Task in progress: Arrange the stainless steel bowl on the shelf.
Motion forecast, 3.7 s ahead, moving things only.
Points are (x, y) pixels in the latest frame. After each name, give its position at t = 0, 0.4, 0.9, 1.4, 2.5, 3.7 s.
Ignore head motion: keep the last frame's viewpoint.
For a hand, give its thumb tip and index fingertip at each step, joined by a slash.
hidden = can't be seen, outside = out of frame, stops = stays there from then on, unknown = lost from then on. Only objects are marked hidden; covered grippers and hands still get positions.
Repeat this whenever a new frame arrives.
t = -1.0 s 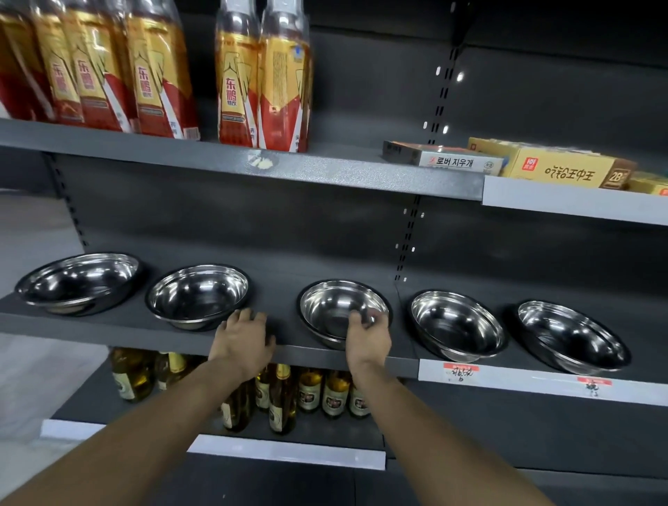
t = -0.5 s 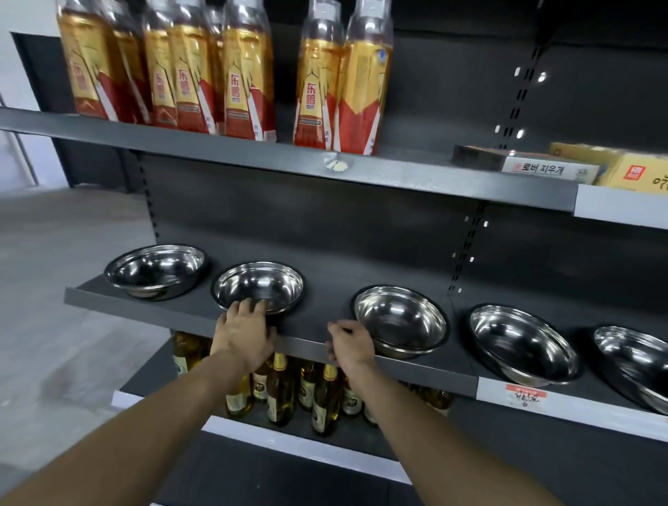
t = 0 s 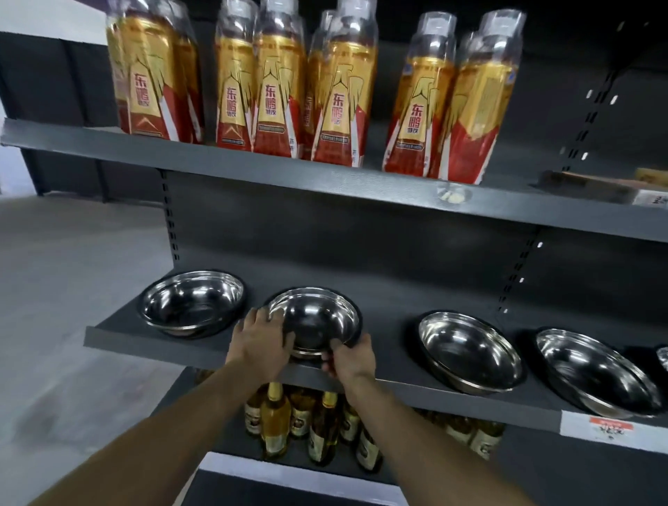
stainless steel bowl: (312, 320) (327, 319) (341, 328) (340, 328) (331, 328) (331, 328)
stainless steel bowl: (193, 303) (193, 303) (193, 303) (193, 303) (194, 298) (222, 307)
left hand: (292, 331)/(280, 309) (307, 325)/(301, 304) (324, 335)/(315, 313) (315, 344)/(303, 321) (173, 308)/(171, 291) (197, 318)/(195, 297)
right hand: (333, 339)/(346, 333) (360, 343)/(365, 336) (372, 351)/(379, 339) (366, 348)/(371, 346) (205, 312)/(238, 306) (239, 328)/(255, 321)

